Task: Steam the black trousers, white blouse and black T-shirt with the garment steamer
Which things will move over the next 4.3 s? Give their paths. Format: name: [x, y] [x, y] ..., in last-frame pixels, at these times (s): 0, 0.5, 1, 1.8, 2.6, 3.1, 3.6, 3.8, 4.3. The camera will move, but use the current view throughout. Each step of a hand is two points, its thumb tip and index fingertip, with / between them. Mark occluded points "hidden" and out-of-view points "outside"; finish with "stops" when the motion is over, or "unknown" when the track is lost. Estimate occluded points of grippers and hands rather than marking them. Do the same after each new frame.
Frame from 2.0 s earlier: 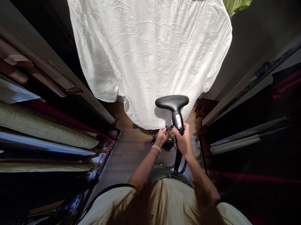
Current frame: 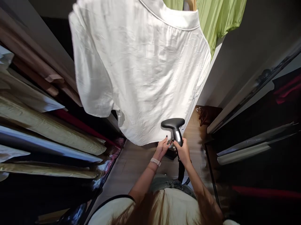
black garment steamer head: [174, 128] [174, 82] [163, 56] [167, 61] [164, 108] [163, 126] [168, 124] [183, 104] [187, 56]
white blouse on wooden hanger: [150, 72] [164, 85] [166, 90] hidden [176, 78] [173, 74] [167, 81] [158, 80] [150, 89]
left hand: [166, 137]/[166, 136] [161, 139]/[159, 138] [167, 148]/[164, 148] unknown
right hand: [175, 140]/[178, 140] [172, 107]/[178, 106] [161, 82]/[170, 85] [165, 87]/[173, 90] [162, 124]/[168, 123] [162, 140]/[167, 138] [168, 140]/[173, 137] [180, 124]/[185, 121] [185, 83]/[191, 84]

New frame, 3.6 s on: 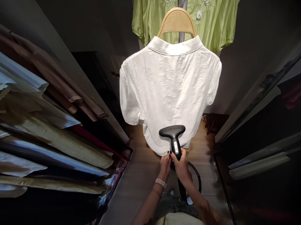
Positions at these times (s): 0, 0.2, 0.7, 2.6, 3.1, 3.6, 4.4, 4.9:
black garment steamer head: [173, 135] [186, 116] [185, 74] [177, 122] [156, 76] [160, 75] [165, 123] [162, 136]
white blouse on wooden hanger: [170, 94] [162, 93] [155, 102] [165, 96] [170, 98] [175, 100] [169, 83] [169, 83]
left hand: [171, 153]/[168, 153] [176, 144]/[174, 142] [183, 142]/[181, 140] [159, 150]/[157, 150] unknown
right hand: [173, 152]/[178, 149] [183, 136]/[189, 132] [185, 98]/[191, 97] [178, 147]/[182, 142] [155, 105]/[163, 105] [161, 101]/[168, 103] [164, 138]/[170, 136] [163, 150]/[167, 148]

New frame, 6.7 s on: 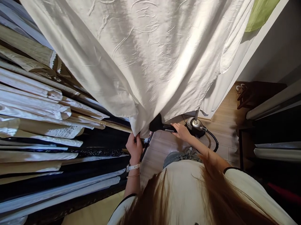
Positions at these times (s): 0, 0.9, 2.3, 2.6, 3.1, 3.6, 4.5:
black garment steamer head: [159, 124] [170, 113] hidden [195, 113] [193, 113] [189, 113] [188, 111]
white blouse on wooden hanger: [143, 53] [133, 54] [152, 51] [154, 47] [146, 48] [146, 46] [143, 42]
left hand: [138, 135]/[139, 137] [129, 138]/[130, 143] [138, 129]/[138, 132] [141, 131]/[141, 133] [138, 133]/[138, 134] [138, 132]/[137, 134] [140, 128]/[139, 129]
right hand: [173, 132]/[171, 125] [181, 123]/[180, 118] unknown

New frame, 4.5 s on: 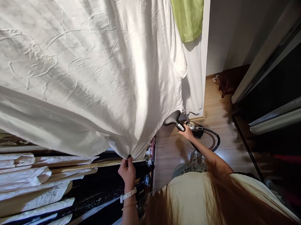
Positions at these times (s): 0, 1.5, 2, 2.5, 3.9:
black garment steamer head: [174, 119] [161, 123] [177, 118] hidden [251, 119]
white blouse on wooden hanger: [103, 75] [105, 71] [129, 68] [149, 66] [157, 77]
left hand: [131, 157]/[132, 158] [128, 147]/[128, 150] unknown
right hand: [178, 131]/[182, 129] [169, 134]/[172, 131] [178, 128]/[182, 126] unknown

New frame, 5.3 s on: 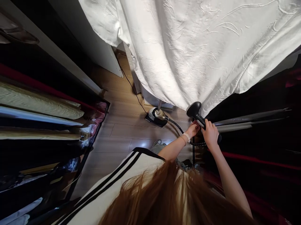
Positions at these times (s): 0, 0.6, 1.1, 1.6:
black garment steamer head: [195, 112] [196, 107] [199, 101] [210, 110]
white blouse on wooden hanger: [193, 44] [204, 41] [203, 28] [202, 9]
right hand: [203, 127]/[206, 120] [202, 122]/[204, 115] [201, 117]/[203, 113] [203, 128]/[211, 120]

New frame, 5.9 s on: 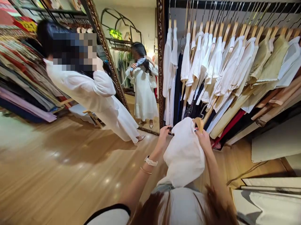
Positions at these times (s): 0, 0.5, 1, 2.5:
white blouse on wooden hanger: [184, 153] [210, 138] [205, 139] [172, 102]
left hand: [170, 129]/[173, 126] [180, 139]/[181, 136] [205, 120]/[207, 117] [174, 69]/[174, 68]

